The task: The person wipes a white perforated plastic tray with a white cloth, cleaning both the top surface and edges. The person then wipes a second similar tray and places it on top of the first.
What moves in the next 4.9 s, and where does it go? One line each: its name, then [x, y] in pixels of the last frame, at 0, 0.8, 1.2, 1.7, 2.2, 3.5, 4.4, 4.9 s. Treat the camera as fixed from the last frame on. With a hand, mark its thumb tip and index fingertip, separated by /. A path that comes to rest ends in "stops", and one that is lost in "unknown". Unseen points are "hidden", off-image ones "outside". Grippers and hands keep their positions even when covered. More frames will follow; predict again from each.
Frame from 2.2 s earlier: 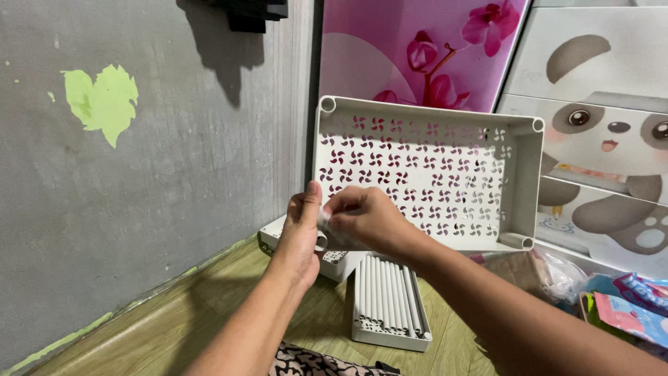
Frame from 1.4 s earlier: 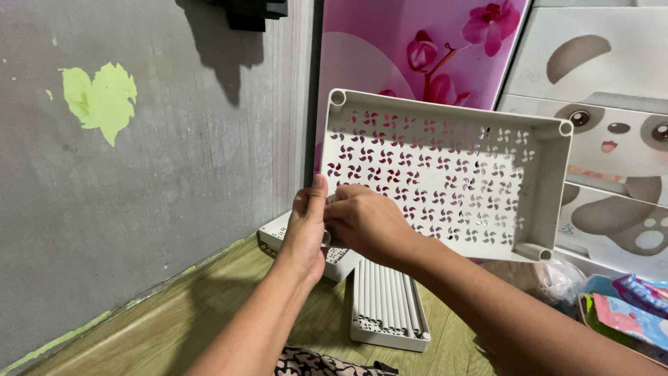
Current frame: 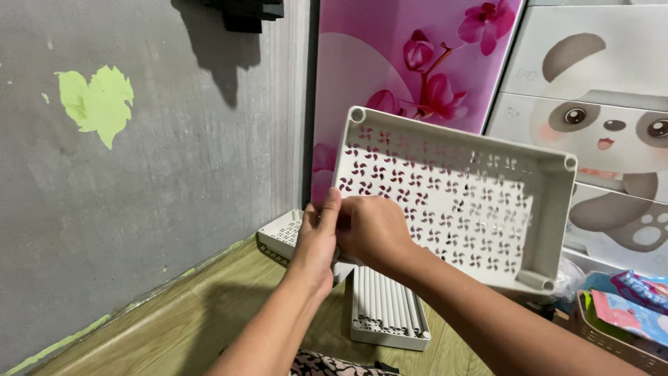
white perforated plastic tray: [454, 201] [453, 226] [446, 242] [404, 215] [382, 193] [396, 171] [396, 173] [393, 182]
small white cloth: hidden [401, 173] [385, 169] [456, 207] [409, 247] [440, 197] [445, 184] [399, 197]
left hand: [330, 191]/[340, 202] [345, 188]/[343, 218] [360, 195]/[349, 224] [313, 177]/[314, 209] [297, 177]/[296, 206] [287, 162]/[299, 191] [281, 167]/[297, 191] [279, 179]/[295, 205]
right hand: [333, 225]/[335, 219] [414, 154]/[411, 148] [383, 180]/[389, 158] [453, 209]/[459, 200] [406, 251]/[421, 257] [449, 193]/[438, 188] [453, 188]/[444, 172] [408, 201]/[400, 193]

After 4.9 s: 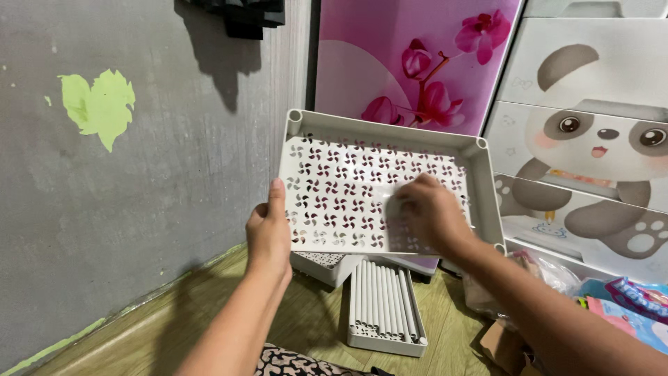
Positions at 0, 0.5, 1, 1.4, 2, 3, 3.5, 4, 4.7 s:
white perforated plastic tray: [388, 186] [406, 186] [399, 173] [382, 174] [386, 187] [369, 170] [355, 160] [354, 166] [389, 169]
small white cloth: [395, 201] [343, 209] [404, 158] [366, 186] [364, 213] [434, 213] [429, 215] [396, 238] [372, 187]
left hand: [276, 183]/[292, 208] [293, 179]/[304, 208] [284, 170]/[299, 194] [267, 169]/[281, 197] [277, 178]/[287, 208] [261, 167]/[271, 200] [246, 145]/[258, 177] [250, 155]/[261, 189] [284, 169]/[289, 196]
right hand: [403, 205]/[395, 197] [355, 216]/[349, 212] [411, 148]/[402, 144] [365, 201]/[360, 198] [368, 229]/[364, 222] [433, 215]/[427, 208] [441, 215]/[437, 215] [404, 236]/[396, 236] [377, 178]/[373, 170]

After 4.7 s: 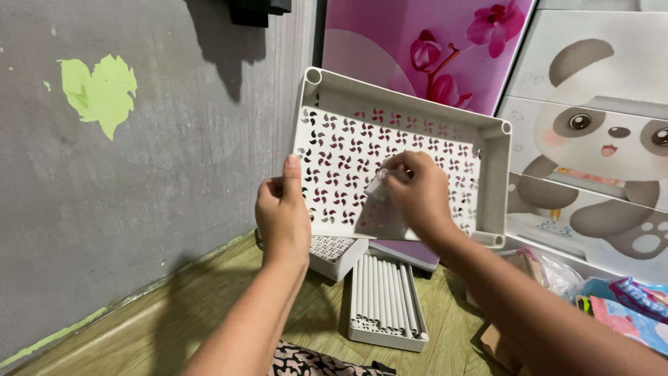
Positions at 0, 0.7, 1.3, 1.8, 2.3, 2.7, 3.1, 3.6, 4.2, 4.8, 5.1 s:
white perforated plastic tray: [402, 164] [417, 167] [415, 160] [345, 143] [335, 134] [375, 154] [396, 163] [367, 190] [422, 210] [352, 163] [352, 139]
small white cloth: [382, 183] [357, 192] [335, 209] [444, 185] [442, 208] [419, 221] [437, 218] [454, 248] [430, 172] [423, 195] [427, 227]
left hand: [294, 161]/[296, 189] [299, 160]/[307, 193] [294, 153]/[302, 189] [240, 147]/[251, 177] [235, 143]/[246, 171] [273, 166]/[291, 194] [317, 177]/[285, 188] [278, 181]/[281, 211] [327, 186]/[327, 218] [270, 146]/[270, 176] [254, 145]/[269, 177]
right hand: [388, 173]/[384, 164] [371, 189]/[361, 189] [346, 214]/[339, 210] [470, 179]/[450, 174] [463, 205]/[442, 202] [422, 193]/[413, 200] [437, 197]/[427, 203] [461, 214]/[445, 228] [423, 169]/[422, 164] [439, 187]/[425, 176] [430, 205]/[421, 204]

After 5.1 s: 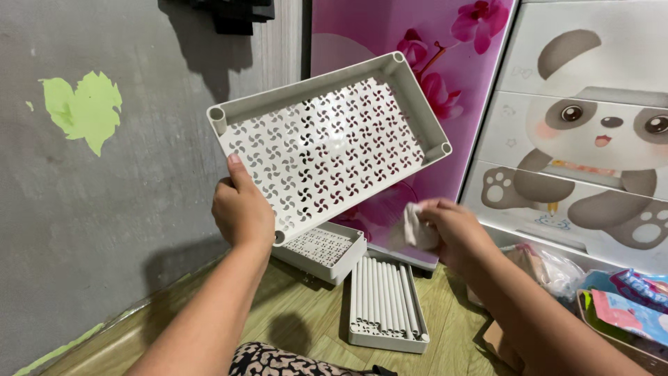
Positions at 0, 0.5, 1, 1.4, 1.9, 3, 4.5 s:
white perforated plastic tray: [334, 144] [381, 184] [380, 175] [398, 187] [390, 185] [372, 154] [414, 236]
small white cloth: [415, 229] [360, 216] [403, 205] [374, 205] [414, 197] [391, 231] hidden
left hand: [234, 155]/[253, 186] [289, 171]/[291, 203] [288, 163]/[293, 196] [312, 168]/[311, 200] [303, 165]/[301, 199] [280, 170]/[286, 195] [343, 244]/[339, 213]
right hand: [417, 206]/[409, 206] [366, 209]/[345, 182] [397, 188]/[397, 189] [365, 200]/[369, 194] [406, 195]/[408, 193] [402, 198]/[390, 202] [355, 233]/[340, 213]

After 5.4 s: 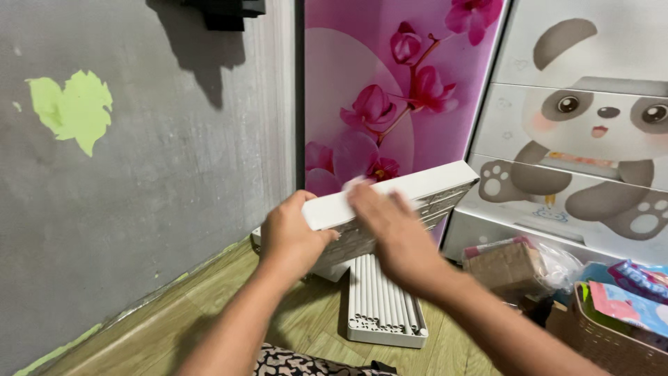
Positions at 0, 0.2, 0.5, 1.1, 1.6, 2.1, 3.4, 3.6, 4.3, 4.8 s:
white perforated plastic tray: [386, 214] [370, 212] [395, 213] [377, 214] [377, 212] [397, 205] [382, 231] [382, 249] [389, 272] [400, 281]
small white cloth: [357, 187] [441, 175] [321, 191] [431, 176] [433, 166] [325, 182] [364, 195] [405, 213] [416, 242] [379, 261]
left hand: [331, 230]/[317, 207] [315, 233]/[300, 204] [319, 229]/[311, 203] [313, 234]/[301, 202] [320, 231]/[306, 198] [320, 220]/[313, 195] [337, 242]/[319, 212] [339, 258]/[325, 230] [348, 273]/[336, 244] [364, 296]/[360, 249]
right hand: [392, 233]/[355, 192] [448, 212]/[427, 168] [364, 244]/[327, 198] [443, 221]/[432, 177] [459, 213]/[430, 164] [382, 237]/[323, 198] [372, 242]/[360, 202] [419, 240]/[397, 216] [410, 282]/[411, 241] [377, 296]/[376, 263]

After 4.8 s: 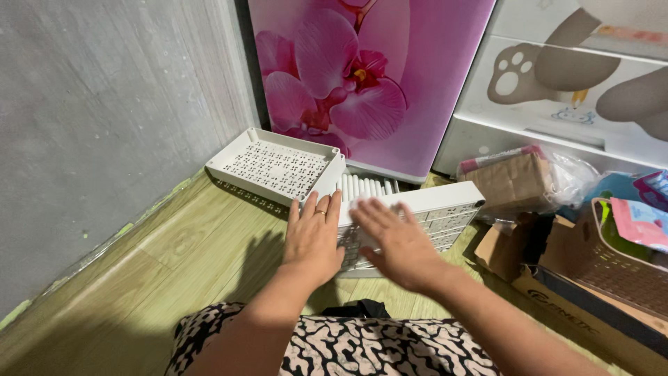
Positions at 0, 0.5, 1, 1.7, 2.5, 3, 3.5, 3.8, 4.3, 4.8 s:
white perforated plastic tray: [388, 230] [387, 225] [389, 227] [390, 227] [398, 226] [392, 225] [390, 224] [360, 239] [363, 203] [398, 220]
small white cloth: [360, 206] [412, 187] [462, 189] [466, 186] [477, 186] [459, 183] [483, 196] [450, 190] [400, 143] [411, 141]
left hand: [342, 252]/[333, 191] [368, 228]/[339, 184] [371, 233]/[343, 187] [367, 235]/[345, 190] [373, 227]/[347, 181] [365, 228]/[340, 179] [356, 229]/[345, 202] [378, 225]/[379, 202] [369, 180]/[363, 146] [377, 204]/[368, 156]
right hand: [358, 252]/[356, 208] [386, 226]/[405, 186] [429, 217]/[451, 184] [436, 217]/[455, 181] [448, 223]/[467, 181] [446, 215]/[453, 178] [471, 210]/[476, 196] [440, 203]/[440, 180] [402, 182]/[402, 134] [418, 177]/[409, 139]

